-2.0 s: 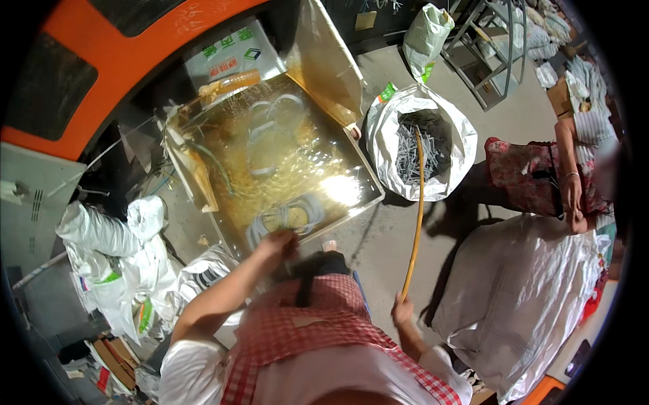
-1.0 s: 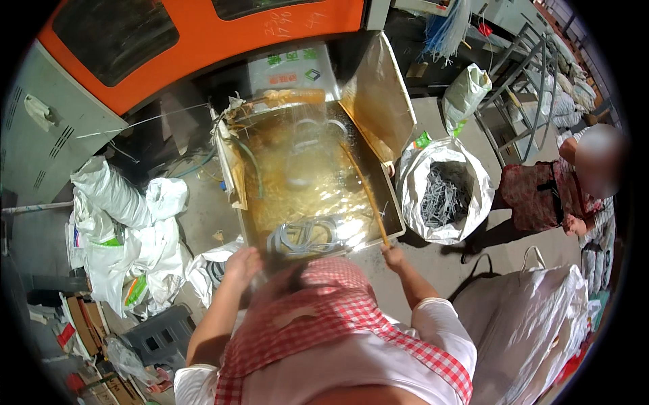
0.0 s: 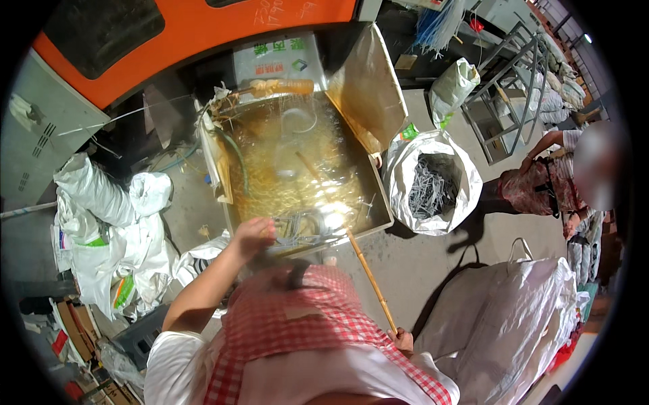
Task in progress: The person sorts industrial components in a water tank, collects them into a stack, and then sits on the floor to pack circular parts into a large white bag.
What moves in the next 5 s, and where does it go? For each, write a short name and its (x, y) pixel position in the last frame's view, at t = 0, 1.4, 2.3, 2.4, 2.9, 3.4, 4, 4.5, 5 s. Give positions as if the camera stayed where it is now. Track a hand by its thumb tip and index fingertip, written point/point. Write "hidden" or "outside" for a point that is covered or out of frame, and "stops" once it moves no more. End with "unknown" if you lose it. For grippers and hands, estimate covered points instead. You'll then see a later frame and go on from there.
bamboo stick: (353, 241) (346, 161) (368, 200) (370, 213) (381, 272) (421, 223) (393, 167) stops
left hand: (266, 218)/(270, 222) (249, 230)/(254, 231) (266, 225)/(270, 226) (277, 222)/(282, 224) (304, 231)/(306, 234) (328, 225)/(331, 229) (413, 222)/(412, 231) (435, 235)/(434, 241) (457, 254)/(459, 250)
right hand: (389, 331)/(395, 334) (361, 206)/(365, 204) (396, 274)/(400, 266) (393, 289)/(397, 282) (361, 380)/(365, 386) (408, 283)/(408, 285) (432, 253)/(427, 250) (407, 333)/(404, 332) (398, 336)/(398, 336)

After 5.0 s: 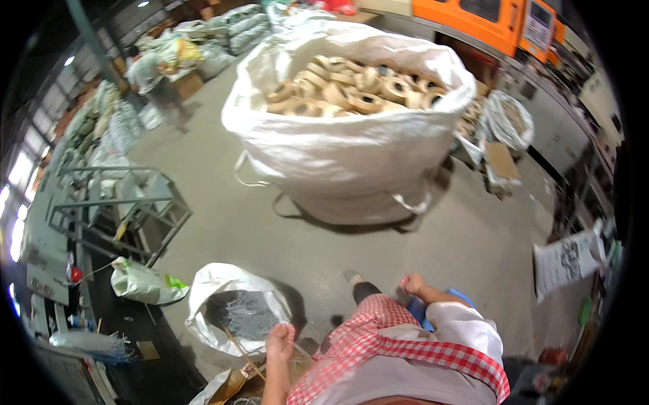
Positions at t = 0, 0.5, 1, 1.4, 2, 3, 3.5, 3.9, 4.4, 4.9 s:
left hand: (285, 328)/(280, 325) (248, 258)/(249, 258) (207, 207)/(211, 207) (182, 177)/(185, 176) (147, 170)/(148, 167) (117, 141)/(120, 136) (120, 143)/(120, 141) (123, 139)/(123, 138) (129, 112)/(130, 112) (128, 102)/(130, 101)
right hand: (401, 284)/(400, 285) (281, 221)/(281, 223) (232, 192)/(236, 198) (207, 169)/(209, 175) (187, 139)/(187, 142) (146, 111)/(142, 113) (154, 106)/(152, 107) (159, 105)/(158, 106) (177, 108)/(176, 109) (159, 91)/(160, 93)

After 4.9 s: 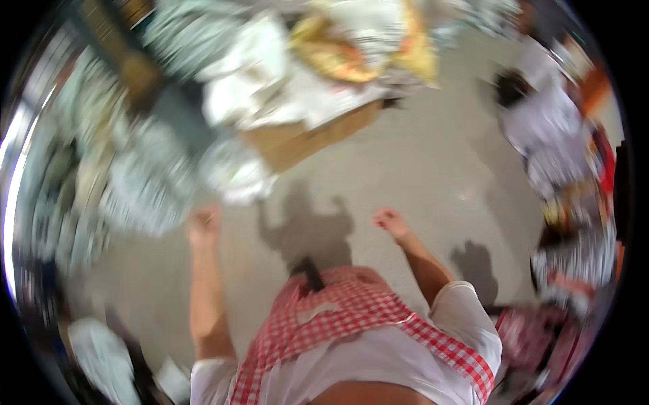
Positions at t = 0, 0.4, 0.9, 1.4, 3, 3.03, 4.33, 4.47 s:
left hand: (191, 214)/(200, 212) (271, 164)/(270, 168) (298, 161)/(298, 163) (309, 197)/(306, 199) (457, 324)/(461, 321) (458, 328)/(465, 325) outside (508, 404)/outside
right hand: (378, 217)/(376, 219) (377, 293)/(378, 294) (343, 322)/(340, 322) (351, 349)/(348, 348) outside outside outside outside

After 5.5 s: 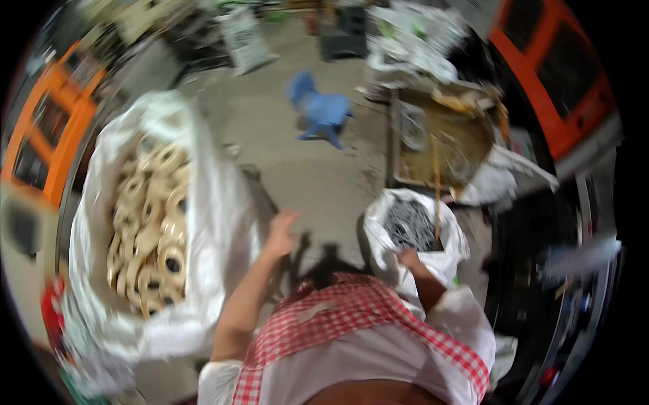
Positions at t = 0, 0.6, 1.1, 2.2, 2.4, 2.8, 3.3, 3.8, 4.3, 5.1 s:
stack of grey U-shaped plastic handles: (412, 126) (412, 126) (412, 126) (412, 126) (412, 126) (414, 131) (418, 121) (414, 122) (422, 118) (433, 94)
left hand: (299, 233)/(302, 217) (327, 119)/(331, 120) (376, 97)/(379, 100) (403, 128)/(406, 130) (397, 131)/(399, 136) (407, 133)/(408, 135) (409, 119)/(414, 118) (403, 117)/(409, 118) (415, 138)/(415, 138) (419, 92)/(422, 96)
right hand: (398, 255)/(401, 256) (405, 220)/(404, 221) (407, 164)/(403, 171) (400, 154)/(396, 155) (393, 152)/(392, 155) (404, 148)/(403, 149) (406, 145)/(400, 158) (398, 143)/(397, 145) (405, 131)/(407, 135) (417, 134)/(415, 133)

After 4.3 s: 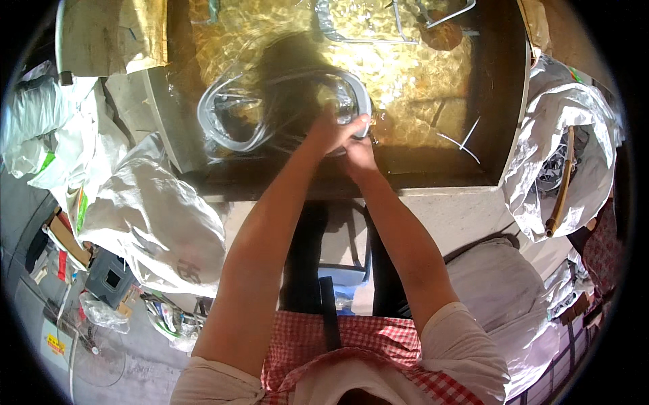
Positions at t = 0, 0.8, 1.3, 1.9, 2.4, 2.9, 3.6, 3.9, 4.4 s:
stack of grey U-shaped plastic handles: (286, 109) (217, 189) (237, 194) (242, 202) (299, 233) hidden hidden hidden hidden
left hand: (360, 116)/(330, 96) (248, 240)/(249, 209) (241, 284)/(249, 273) (244, 301)/(246, 292) (216, 305)/(214, 299) (204, 376)/(198, 366) unknown
right hand: (334, 138)/(337, 125) (358, 121)/(353, 125) (311, 104)/(301, 113) (282, 121)/(259, 135) (415, 158)/(380, 112) unknown

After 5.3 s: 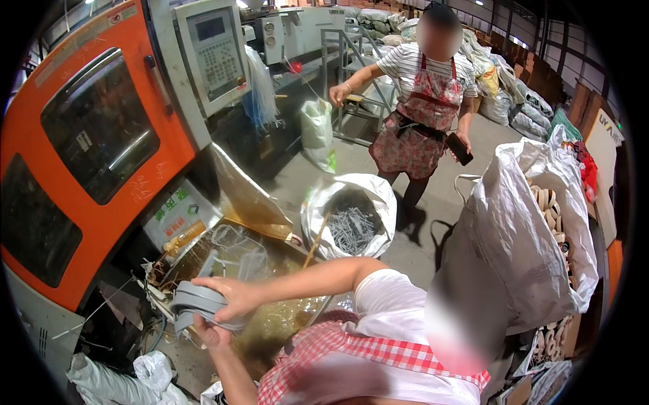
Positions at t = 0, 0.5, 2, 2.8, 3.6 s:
stack of grey U-shaped plastic handles: (203, 306) (213, 304) (250, 323) (231, 286) (206, 282)
left hand: (194, 314)/(197, 293) (179, 326)/(193, 287) (222, 335)/(271, 295) (190, 309)/(191, 288) (185, 304)/(178, 298)
right hand: (221, 321)/(197, 280) (238, 317)/(211, 295) (244, 294)/(218, 281) (232, 258)/(222, 249) (224, 251)/(208, 241)

